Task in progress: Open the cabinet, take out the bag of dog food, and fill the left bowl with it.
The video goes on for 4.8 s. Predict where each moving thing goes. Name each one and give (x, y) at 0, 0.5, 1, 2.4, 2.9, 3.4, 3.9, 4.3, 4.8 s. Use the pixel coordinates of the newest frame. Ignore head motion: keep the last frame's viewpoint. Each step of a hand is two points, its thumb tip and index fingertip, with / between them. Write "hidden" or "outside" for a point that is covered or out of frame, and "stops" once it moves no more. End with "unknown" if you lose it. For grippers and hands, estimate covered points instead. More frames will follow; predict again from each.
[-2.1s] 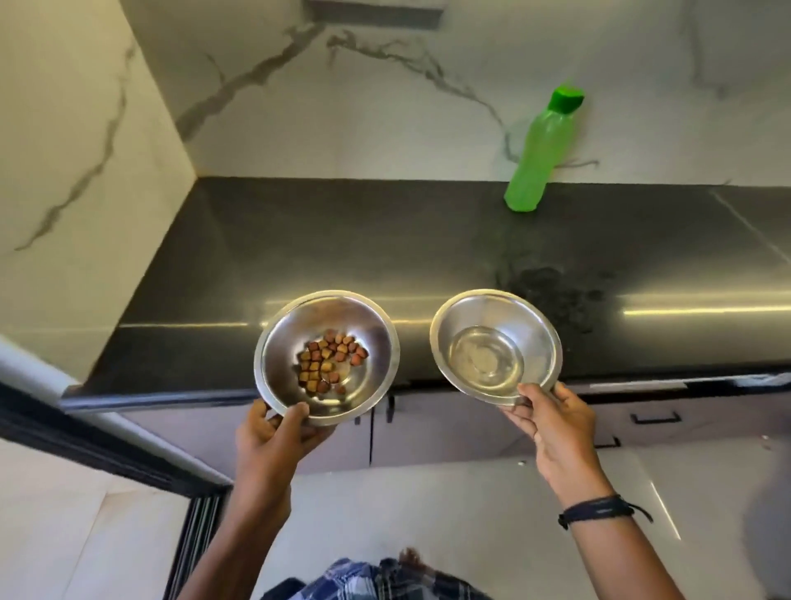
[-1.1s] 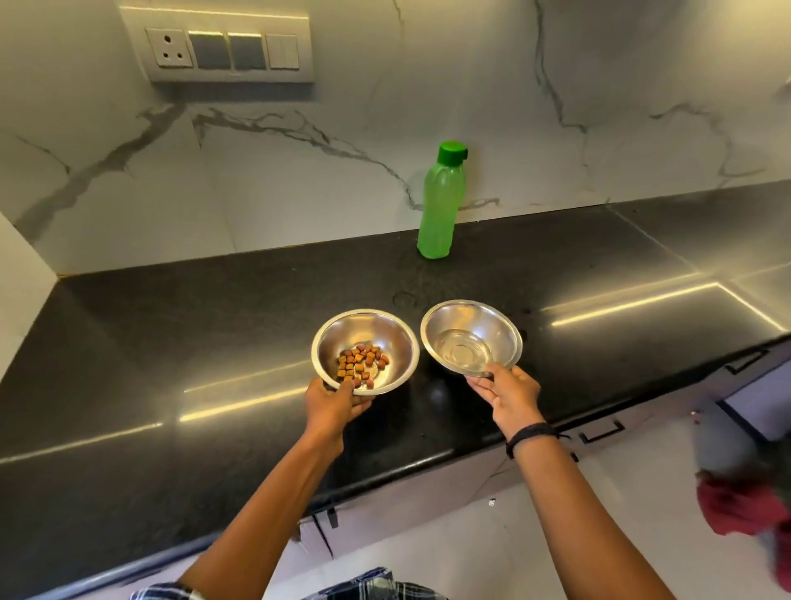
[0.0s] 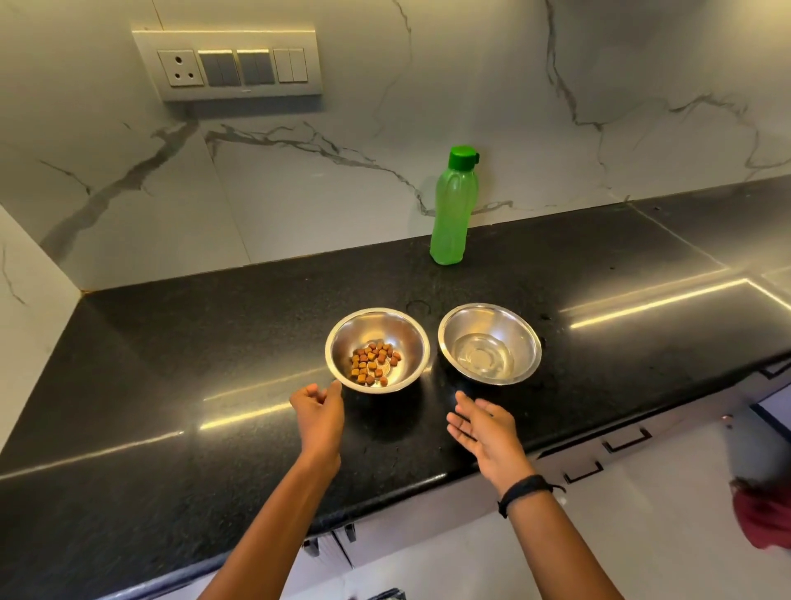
left hand: (338, 386)/(325, 392) (242, 132)/(228, 158) outside outside outside outside outside outside outside
right hand: (456, 397)/(472, 399) (403, 212)/(431, 185) outside outside outside outside outside outside outside

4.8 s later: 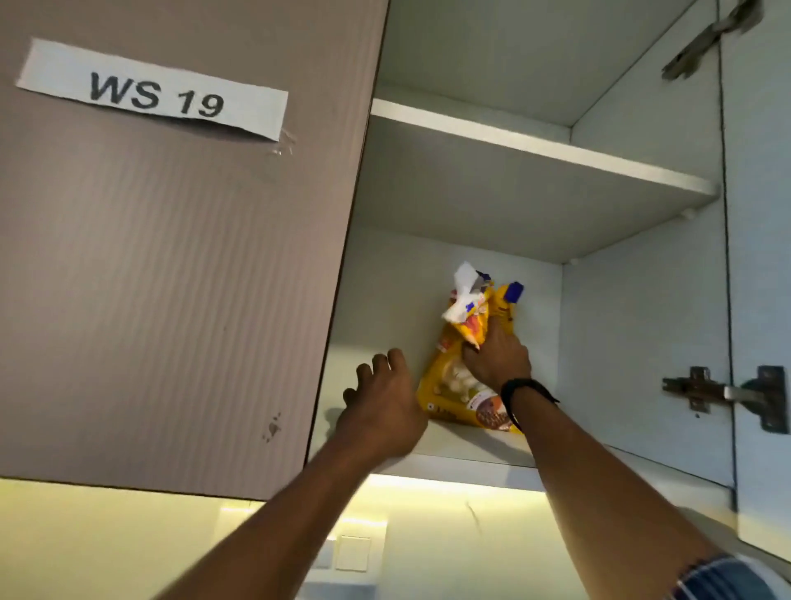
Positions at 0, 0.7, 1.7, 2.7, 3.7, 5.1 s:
yellow Pedigree dog food bag: (470, 359) (526, 367) outside outside hidden hidden
left hand: (412, 396)/(402, 369) (531, 458)/(462, 345) unknown
right hand: (468, 346)/(492, 308) (599, 342)/(598, 359) outside outside unknown

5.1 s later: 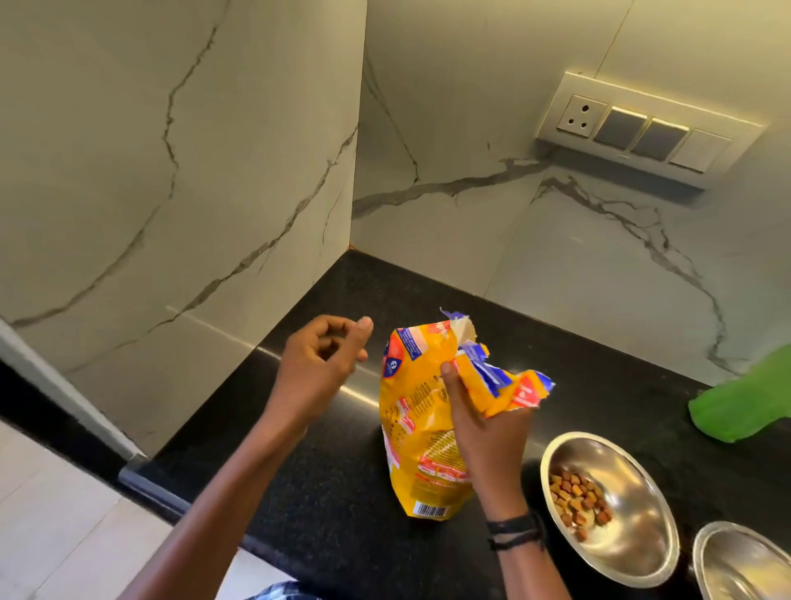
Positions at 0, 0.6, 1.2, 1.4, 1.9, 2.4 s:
yellow Pedigree dog food bag: (441, 418) outside outside outside outside outside
left hand: (366, 322)/(365, 329) (720, 495)/(720, 484) (727, 559)/(773, 591) (678, 567)/outside (647, 576)/outside (636, 565)/outside
right hand: (452, 366)/(461, 387) outside outside (744, 523)/(746, 494) (677, 514)/(677, 486) (642, 527)/(644, 493)

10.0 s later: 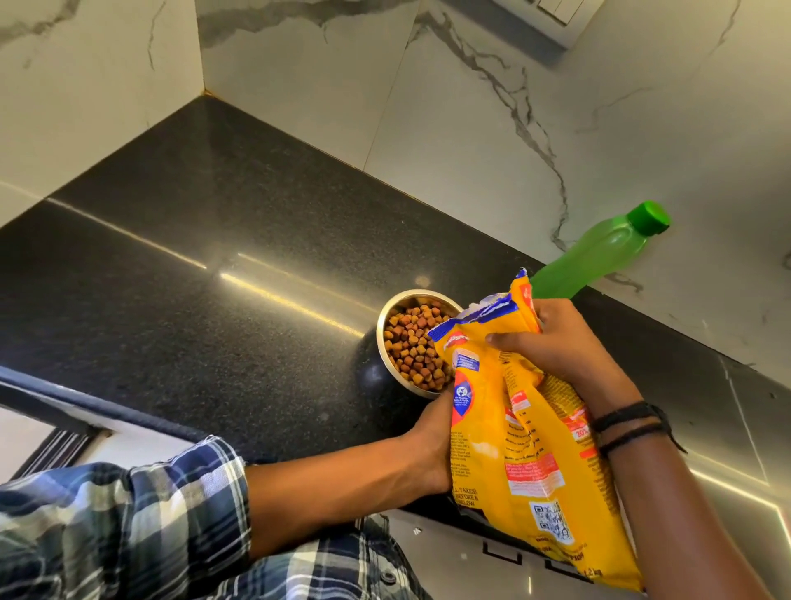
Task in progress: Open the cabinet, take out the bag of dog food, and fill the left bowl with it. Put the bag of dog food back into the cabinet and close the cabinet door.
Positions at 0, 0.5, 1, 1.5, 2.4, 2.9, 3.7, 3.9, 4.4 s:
yellow Pedigree dog food bag: (525, 433) (534, 447) (430, 331) (320, 215) (305, 238) (307, 231) (290, 228) (289, 233) (340, 110)
left hand: (488, 373)/(514, 403) (494, 374)/(507, 372) (386, 248)/(398, 265) (239, 138)/(267, 157) (283, 158)/(277, 154) (280, 57)/(240, 92) (232, 189)/(215, 134) (279, 252)/(242, 204) outside/(265, 44)
right hand: (487, 339)/(490, 325) (572, 365)/(583, 355) (480, 258)/(494, 235) (357, 175)/(375, 152) (342, 259)/(358, 219) (329, 251)/(354, 221) (363, 273)/(384, 226) (339, 248)/(358, 190) (418, 115)/(425, 117)

